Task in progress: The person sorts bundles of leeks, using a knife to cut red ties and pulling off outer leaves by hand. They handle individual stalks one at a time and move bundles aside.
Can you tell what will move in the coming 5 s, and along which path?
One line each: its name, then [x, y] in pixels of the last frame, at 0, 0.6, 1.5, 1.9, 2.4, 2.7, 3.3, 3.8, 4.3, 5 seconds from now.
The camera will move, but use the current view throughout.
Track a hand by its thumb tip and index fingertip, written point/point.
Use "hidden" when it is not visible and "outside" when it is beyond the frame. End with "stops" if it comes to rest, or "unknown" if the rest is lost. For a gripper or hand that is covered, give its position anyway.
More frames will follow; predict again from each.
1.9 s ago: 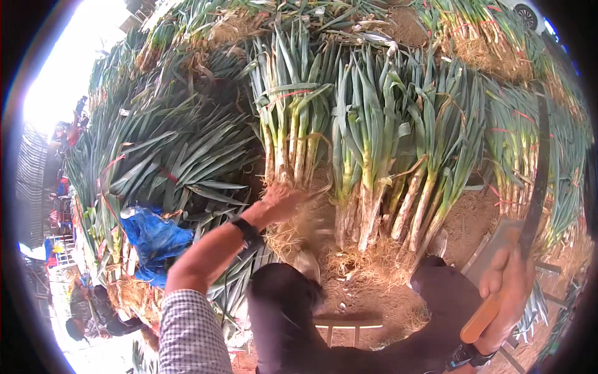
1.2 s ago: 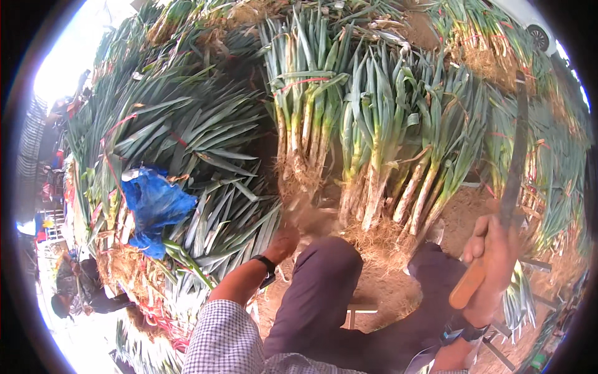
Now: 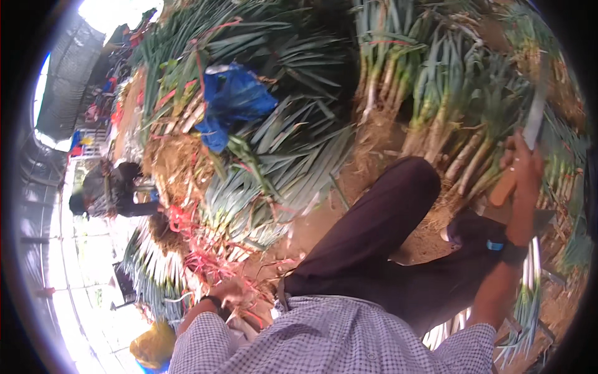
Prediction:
long knife with wooden handle: [531, 136] [516, 121] [525, 127] [520, 126] [516, 139] [510, 124] [531, 126] [548, 160] [540, 141] [481, 128]
bundle of leeks: [386, 64] [386, 64] [386, 64] [386, 64] [386, 64] [386, 64] [386, 64] [391, 65] [387, 61] [403, 62]
red plastic tie: [391, 42] [391, 42] [391, 42] [391, 42] [391, 42] [391, 42] [391, 42] [395, 51] [391, 52] [409, 68]
left hand: [249, 281]/[246, 277] [195, 237]/[196, 237] [270, 185]/[261, 184] [155, 171]/[150, 172] [291, 75]/[288, 77] [369, 67]/[366, 66] [386, 59]/[386, 62] [381, 53]/[380, 47] [385, 50]/[379, 50] [406, 66]/[404, 68]
right hand: [519, 128]/[514, 131] [501, 118]/[498, 127] [512, 124]/[506, 130] [519, 130]/[509, 134] [518, 136]/[508, 131] [506, 129]/[500, 123] [522, 164]/[510, 165] [526, 194]/[522, 211] [521, 188]/[522, 192] [474, 157]/[472, 159]

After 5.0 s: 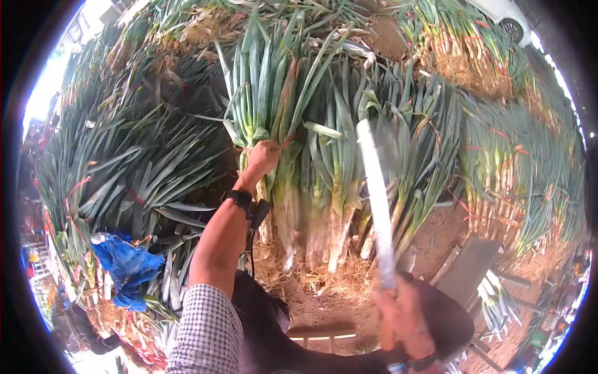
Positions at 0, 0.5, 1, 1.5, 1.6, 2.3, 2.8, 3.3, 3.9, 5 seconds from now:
long knife with wooden handle: [383, 234] [302, 231] [399, 223] [406, 292] [399, 298] [403, 249] [212, 367] [133, 349] [138, 319] [133, 330]
bundle of leeks: [273, 145] [260, 152] [262, 153] [254, 168] stops
red plastic tie: [284, 144] [246, 150] [192, 158] [161, 217] [145, 260] outside hidden hidden hidden hidden
left hand: [278, 148]/[277, 149] [277, 150]/[277, 150] [251, 139]/[253, 143] [54, 205]/[59, 200] [73, 246]/[73, 240] unknown
right hand: [376, 288]/[376, 278] [311, 262]/[310, 254] [382, 295]/[387, 277] [395, 284]/[397, 278] [393, 285]/[394, 278] [395, 224]/[397, 231] [194, 316]/[205, 299] [149, 364]/[136, 339] [481, 299]/[479, 283] [278, 252]/[286, 246]

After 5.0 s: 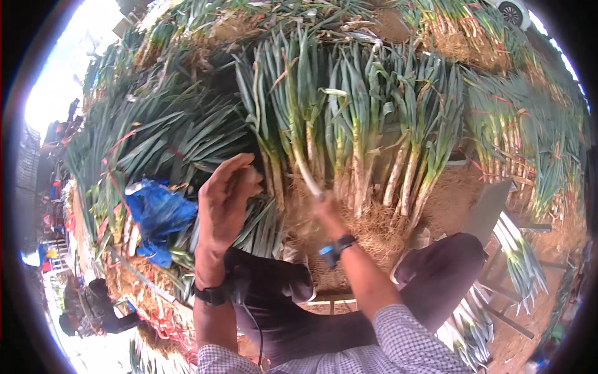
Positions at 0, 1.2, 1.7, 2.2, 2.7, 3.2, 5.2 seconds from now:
loose bunch of leeks: [353, 136] [355, 140] [355, 137] [345, 138] [320, 120] [289, 113] [317, 129]
loose bunch of leeks: [420, 145] [420, 145] [420, 145] [420, 145] [420, 145] [420, 145] [391, 131]
left hand: [244, 175]/[244, 158] [361, 162]/[350, 173] [339, 156]/[335, 169] [348, 164]/[321, 162] [333, 131]/[310, 109] [273, 158]/[280, 161] [334, 169]/[324, 156]
right hand: [308, 198]/[316, 196] [376, 165]/[385, 170] [367, 153]/[368, 156] [374, 149]/[359, 149] [351, 125]/[325, 126] [295, 138]/[308, 131] [407, 138]/[401, 141]

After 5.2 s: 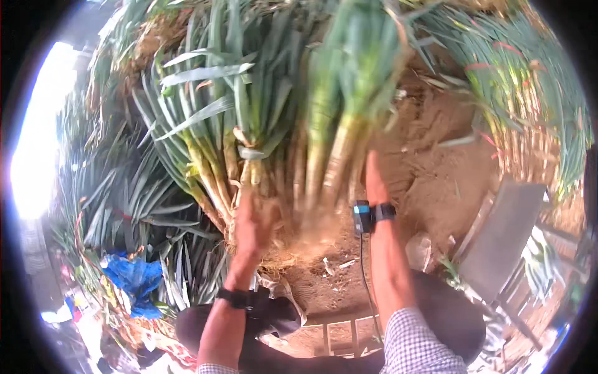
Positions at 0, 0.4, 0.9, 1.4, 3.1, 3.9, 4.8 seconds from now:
loose bunch of leeks: [341, 131] [336, 120] [335, 109] [292, 122] [285, 131] [283, 137] [299, 130]
single leek with roots: hidden hidden hidden hidden hidden [336, 157] [372, 181]
left hand: [273, 205]/[260, 186] [321, 207]/[290, 199] [326, 200]/[340, 195] [287, 241]/[288, 229] [248, 211]/[226, 190] [276, 204]/[271, 195] [300, 198]/[284, 187]
right hand: [370, 132]/[367, 131] [372, 141]/[349, 139] [309, 149]/[322, 109] [293, 171]/[310, 139] [273, 189]/[275, 161] [325, 167]/[336, 156] [372, 182]/[362, 185]

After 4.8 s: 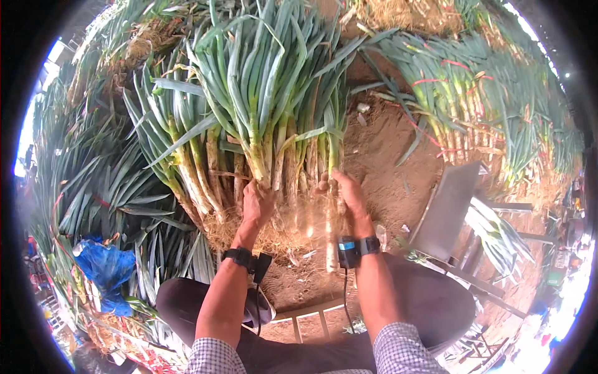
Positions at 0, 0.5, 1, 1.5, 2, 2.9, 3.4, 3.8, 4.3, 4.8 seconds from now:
single leek with roots: [334, 168] [410, 238] outside hidden hidden hidden hidden hidden hidden hidden
single leek: hidden hidden hidden hidden [241, 180] [226, 155] [227, 154] [217, 179] [348, 179] [319, 165]
green leek leaf: hidden hidden hidden hidden hidden hidden hidden hidden [398, 124] [299, 133]
left hand: [273, 191]/[259, 182] [183, 183]/[180, 167] [172, 230]/[178, 224] [193, 221]/[197, 213] [271, 219]/[268, 202] [247, 199]/[244, 203] [251, 196]/[253, 201] [243, 252]/[248, 235] [312, 293]/[312, 279] [307, 234]/[312, 233]
right hand: [333, 169]/[326, 172] [420, 198]/[393, 197] outside/[129, 313] [323, 190]/[329, 178] [409, 186]/[418, 175] [393, 217]/[401, 204] [362, 219]/[372, 209] [324, 202]/[332, 184] [356, 152]/[344, 151] [307, 171]/[317, 164]

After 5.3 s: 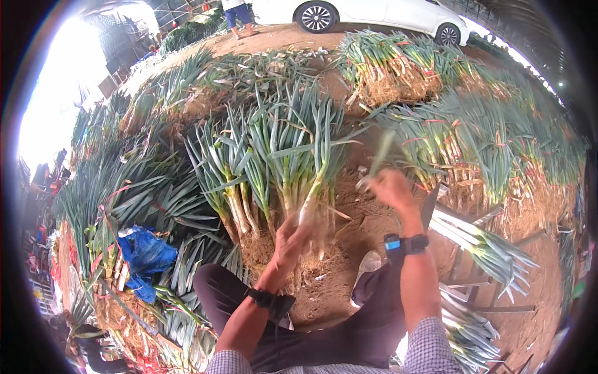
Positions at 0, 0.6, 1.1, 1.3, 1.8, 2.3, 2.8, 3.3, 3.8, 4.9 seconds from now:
single leek: [318, 182] [342, 196] [360, 193] [354, 194] [349, 190] [363, 197] [369, 191] [423, 172] [394, 177] [415, 180]
strip of leek skin: hidden hidden hidden hidden hidden hidden [326, 225] [223, 254] hidden hidden
left hand: [310, 222]/[310, 212] [339, 217]/[334, 205] [354, 202]/[351, 191] [347, 204]/[344, 205] [346, 204]/[341, 191] [346, 198]/[352, 209] [318, 194]/[324, 201] [209, 224]/[206, 230] [354, 206]/[351, 195] [285, 178]/[288, 195]
right hand: [369, 176]/[378, 183] [351, 167]/[347, 167] [367, 166]/[364, 165] [358, 172]/[356, 169] [357, 169]/[360, 159] [387, 156]/[374, 156] [389, 148]/[382, 154] [463, 149]/[454, 150] [435, 151]/[417, 133] [438, 151]/[425, 150]

